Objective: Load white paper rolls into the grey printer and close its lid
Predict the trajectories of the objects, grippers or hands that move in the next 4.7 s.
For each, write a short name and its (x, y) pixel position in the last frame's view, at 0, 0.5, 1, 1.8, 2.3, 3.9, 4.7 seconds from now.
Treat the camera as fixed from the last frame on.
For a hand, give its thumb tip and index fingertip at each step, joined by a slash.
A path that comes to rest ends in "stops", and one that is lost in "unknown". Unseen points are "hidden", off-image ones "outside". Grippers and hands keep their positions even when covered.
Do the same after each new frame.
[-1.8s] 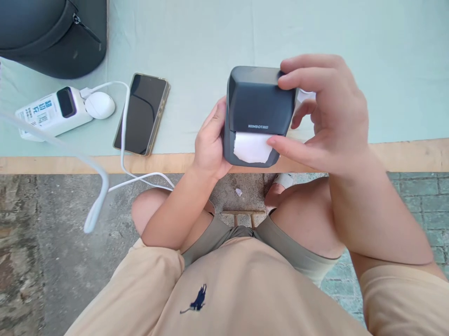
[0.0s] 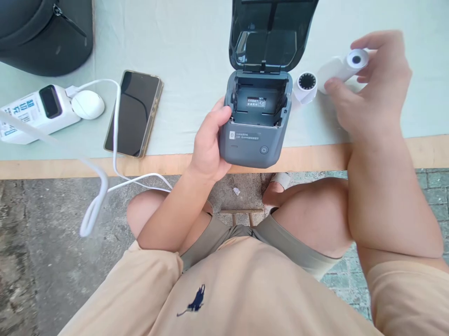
grey label printer: (256, 117) (249, 112) (251, 113) (246, 109) (267, 121) (269, 119) (271, 119)
white paper roll with small core: (344, 68) (356, 67) stops
white paper roll with wide black core: (305, 87) (297, 91) (288, 116) (292, 118) hidden (271, 127) (269, 149)
left hand: (227, 104)/(247, 97) (219, 104)/(238, 90) (222, 102)/(242, 91) (215, 101)/(237, 78) (254, 115)/(259, 93) (267, 137)/(255, 91) (264, 129)/(260, 92)
right hand: (335, 85)/(357, 42) (288, 107)/(291, 66) (295, 105)/(288, 91) (284, 136)/(290, 92) unknown

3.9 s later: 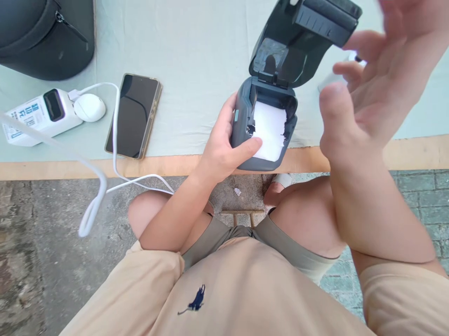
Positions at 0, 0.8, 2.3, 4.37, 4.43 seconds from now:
white paper roll with small core: (344, 75) (344, 75) (344, 75) (354, 69) (300, 98)
white paper roll with wide black core: (268, 129) (265, 151) (265, 132) (304, 109) (304, 109)
left hand: (263, 139)/(252, 93) (259, 132)/(256, 94) (249, 112)/(258, 104) (243, 107)/(252, 91) (247, 110)/(255, 92)
right hand: (339, 96)/(326, 60) (276, 137)/(276, 83) (282, 108)/(279, 99) (332, 110)/(424, 0) (296, 134)/(359, 40)

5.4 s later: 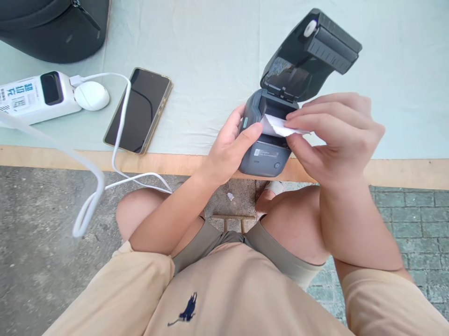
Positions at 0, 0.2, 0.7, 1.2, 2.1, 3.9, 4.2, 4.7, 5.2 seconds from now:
white paper roll with small core: (279, 126) (273, 133) (274, 140) (275, 162) (272, 161) (378, 98) (338, 104) (351, 107) (351, 107)
white paper roll with wide black core: (310, 123) (310, 123) (310, 123) (310, 123) (310, 123) (310, 123) (310, 123) (306, 121) (366, 103)
left hand: (259, 121)/(267, 106) (270, 131)/(266, 110) (270, 152)/(260, 101) (276, 145)/(260, 100) (243, 108)/(269, 107) (249, 108)/(263, 109) (250, 106)/(266, 110) (246, 108)/(261, 107) (246, 107)/(261, 108)
right hand: (291, 135)/(287, 131) (274, 155)/(274, 147) (335, 112)/(381, 44) (292, 141)/(291, 118) (284, 145)/(290, 114) (377, 93)/(385, 78) (322, 117)/(338, 92) (293, 137)/(299, 110) (354, 116)/(376, 63)

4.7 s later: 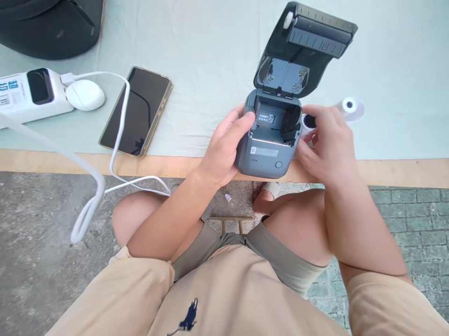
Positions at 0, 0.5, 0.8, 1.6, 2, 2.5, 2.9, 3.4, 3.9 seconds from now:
grey label printer: (271, 131) (272, 130) (272, 129) (270, 134) (271, 134) (275, 135) (275, 134) (282, 138) (280, 139)
white paper roll with wide black core: (308, 123) (370, 108) (404, 82) (283, 124) (277, 139) (278, 143) (278, 155) (274, 167) (273, 167)
left hand: (253, 111)/(267, 110) (252, 109)/(267, 111) (255, 114)/(267, 108) (263, 119)/(269, 105) (279, 150)/(266, 110) (271, 157)/(264, 114) (275, 158)/(267, 112) (280, 139)/(274, 115) (280, 137)/(275, 117)
right hand: (295, 139)/(300, 113) (357, 119)/(378, 70) (372, 111)/outside (294, 135)/(290, 126) (284, 154)/(286, 149) unknown

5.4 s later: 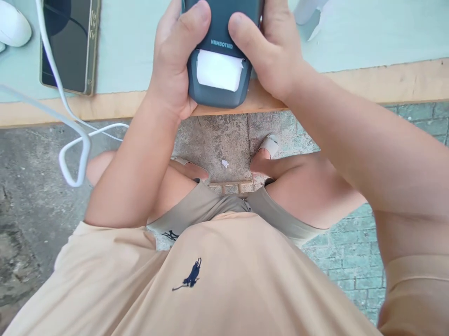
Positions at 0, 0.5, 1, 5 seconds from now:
grey label printer: (221, 45) (223, 30) (219, 25) (200, 9)
white paper roll with small core: (309, 11) (309, 11) (309, 11) outside
white paper roll with wide black core: (219, 71) (223, 66) (217, 54) hidden
left hand: (210, 10)/outside (204, 3)/outside outside outside

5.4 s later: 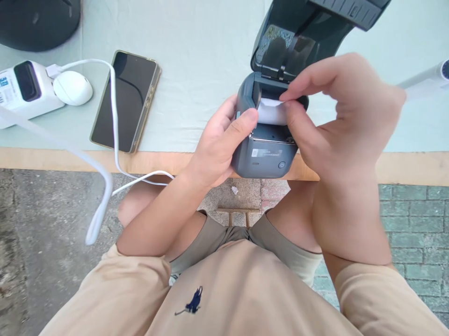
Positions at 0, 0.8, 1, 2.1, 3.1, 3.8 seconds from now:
grey label printer: (268, 123) (275, 126) (276, 128) (284, 130) (276, 131) (276, 129)
white paper roll with small core: (272, 112) (278, 140) (279, 145) (277, 169) (280, 140) (431, 89)
left hand: (256, 104)/(273, 95) (278, 148)/(235, 64) (279, 154)/(238, 61) (252, 99)/(271, 81) (261, 106)/(285, 89) (258, 105)/(280, 90)
right hand: (298, 110)/(291, 102) (284, 151)/(301, 111) unknown

